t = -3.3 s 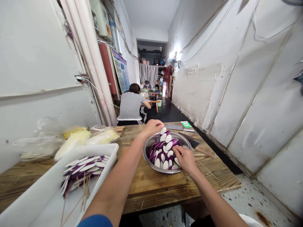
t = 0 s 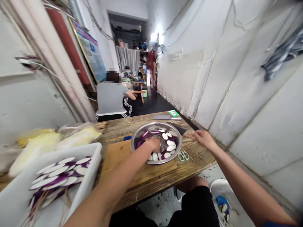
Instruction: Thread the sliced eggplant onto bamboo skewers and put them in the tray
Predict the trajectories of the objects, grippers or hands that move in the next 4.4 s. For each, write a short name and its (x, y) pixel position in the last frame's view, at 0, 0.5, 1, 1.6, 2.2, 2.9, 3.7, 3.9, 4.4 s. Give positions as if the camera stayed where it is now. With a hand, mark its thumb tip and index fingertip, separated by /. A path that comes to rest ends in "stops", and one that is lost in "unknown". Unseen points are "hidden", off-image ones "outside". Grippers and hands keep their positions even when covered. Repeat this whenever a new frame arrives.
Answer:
thin bamboo skewer: hidden hidden hidden (179, 125) (166, 119) (165, 131) (163, 138) stops
purple-skinned eggplant slice: hidden hidden (159, 135) (160, 127) (161, 132) (150, 123) stops
left hand: (160, 150)/(159, 144) (161, 143)/(159, 137) (159, 137)/(160, 134) (161, 129)/(161, 128) (161, 132)/(162, 130) (149, 121)/(150, 122) (149, 122)/(150, 124) stops
right hand: (192, 132)/(191, 137) (190, 151)/(190, 152) unknown

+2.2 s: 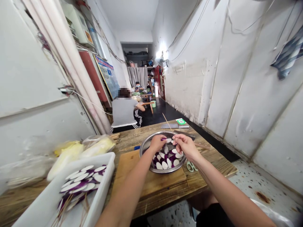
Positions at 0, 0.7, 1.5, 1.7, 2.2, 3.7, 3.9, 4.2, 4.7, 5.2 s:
thin bamboo skewer: (170, 127) (170, 139) (169, 146) (169, 146) (169, 146) (172, 147) (174, 148) (177, 151) (181, 155) (179, 155)
purple-skinned eggplant slice: (167, 141) (157, 132) (157, 133) (158, 133) (158, 133) (164, 137) (170, 139) (173, 138) (178, 135) (174, 138)
left hand: (167, 140)/(168, 139) (155, 130)/(156, 131) (156, 131)/(156, 132) (156, 132)/(157, 133) (156, 133)/(157, 133) (165, 136)/(165, 136) (170, 137)/(170, 138) (171, 136)/(172, 139) (171, 148)/(173, 147) (166, 134)/(168, 130)
right hand: (174, 138)/(173, 138) (170, 141)/(168, 143) (168, 145)/(165, 146) (168, 146)/(165, 146) (169, 146)/(165, 147) (171, 146)/(168, 149) (172, 144)/(170, 148) (174, 141)/(171, 145) (177, 140)/(173, 140) (174, 141)/(171, 144)

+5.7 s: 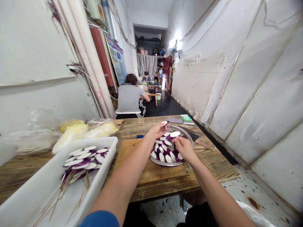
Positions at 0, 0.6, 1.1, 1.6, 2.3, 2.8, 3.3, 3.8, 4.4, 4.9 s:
purple-skinned eggplant slice: (174, 135) (173, 137) (173, 136) (173, 137) (174, 137) (175, 136) (174, 135) (174, 135) (177, 133) (184, 132)
purple-skinned eggplant slice: (164, 124) (163, 125) (163, 126) (164, 126) (166, 127) (167, 128) (167, 128) (166, 127) (172, 130) (180, 126)
left hand: (166, 124)/(166, 122) (163, 124)/(165, 125) (164, 124)/(165, 125) (165, 125)/(165, 125) (168, 127)/(167, 126) (169, 127)/(169, 127) (169, 126)/(168, 125) (167, 126)/(168, 125) (174, 128)/(175, 129) (172, 140)/(169, 139)
right hand: (175, 139)/(172, 142) (174, 141)/(170, 144) (174, 141)/(170, 144) (174, 141)/(170, 145) (175, 141)/(171, 144) (176, 140)/(172, 143) (175, 140)/(171, 143) (176, 140)/(171, 143) (179, 138)/(175, 140) (183, 136)/(178, 137)

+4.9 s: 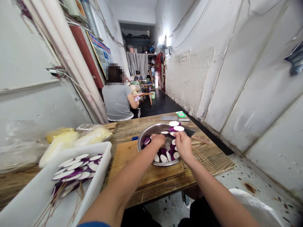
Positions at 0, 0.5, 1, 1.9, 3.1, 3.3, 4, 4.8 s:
thin bamboo skewer: (180, 146) (179, 147) (174, 144) stops
purple-skinned eggplant slice: (178, 129) (175, 131) (169, 134) stops
purple-skinned eggplant slice: (174, 124) (170, 127) (164, 131) stops
purple-skinned eggplant slice: hidden (161, 130) (162, 122) (160, 125) (161, 123) (161, 123) (161, 124) (163, 125)
left hand: (168, 139)/(165, 138) (164, 130)/(165, 128) (162, 124)/(162, 123) (160, 125)/(158, 124) (158, 124)/(160, 122) (158, 124)/(160, 122) (159, 125)/(161, 122) (161, 126)/(162, 123)
right hand: (178, 134)/(173, 135) (175, 135)/(171, 138) (171, 138)/(168, 142) stops

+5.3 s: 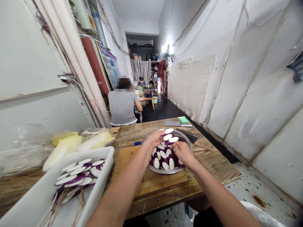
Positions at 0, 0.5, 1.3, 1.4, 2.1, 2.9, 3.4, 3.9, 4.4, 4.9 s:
thin bamboo skewer: (178, 151) (178, 149) (175, 144) (175, 145) (171, 146) (171, 146) (177, 146) (184, 143) (183, 144) (183, 146)
purple-skinned eggplant slice: (173, 140) (174, 137) (170, 130) (170, 130) (167, 135) (168, 136) (174, 134) (183, 132) (181, 132) (181, 133)
purple-skinned eggplant slice: (168, 137) (168, 133) (165, 126) (165, 127) (162, 130) (162, 134) (169, 131) (179, 127) (177, 128) (177, 129)
purple-skinned eggplant slice: (169, 132) (171, 127) (167, 121) (167, 122) (162, 123) (162, 126) (171, 125) (181, 124) stops
left hand: (167, 132)/(167, 131) (168, 128)/(168, 124) (168, 128)/(168, 128) (168, 129)/(169, 128) (163, 126)/(166, 127) (161, 125)/(162, 125) (161, 128)/(164, 128) (172, 141)/(171, 139) (172, 146)/(170, 146) (172, 139)/(172, 137)
right hand: (175, 145)/(171, 148) (175, 142)/(172, 146) (172, 139)/(169, 144) (172, 138)/(170, 143) (170, 140)/(166, 145) (170, 141)/(166, 146) (174, 139)/(171, 142) (180, 134)/(179, 137) stops

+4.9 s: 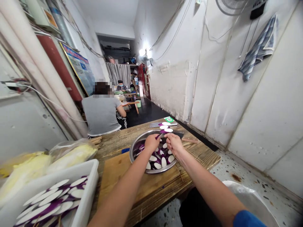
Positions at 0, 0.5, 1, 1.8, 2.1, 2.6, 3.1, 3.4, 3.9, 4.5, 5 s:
thin bamboo skewer: (172, 142) (170, 141) (167, 141) (164, 142) (161, 144) stops
purple-skinned eggplant slice: (168, 131) (166, 131) (163, 131) (160, 134) (156, 137) stops
purple-skinned eggplant slice: (164, 127) (161, 128) (159, 129) (154, 133) (150, 137) stops
purple-skinned eggplant slice: (166, 124) (163, 124) (159, 125) (155, 127) (150, 131) stops
purple-skinned eggplant slice: (158, 136) (154, 131) (150, 128) (146, 128) (144, 128) stops
left hand: (161, 137)/(161, 136) (154, 129)/(155, 130) (152, 130)/(151, 125) (148, 129)/(146, 126) (143, 128)/(143, 127) (141, 129)/(142, 127) (142, 128)/(142, 127) (142, 128)/(141, 127) (142, 128)/(141, 127) (142, 128)/(141, 128) (144, 129)/(143, 129)
right hand: (166, 133)/(166, 136) (165, 134)/(164, 137) (163, 135)/(162, 138) (160, 137)/(160, 141) (157, 141)/(157, 146) stops

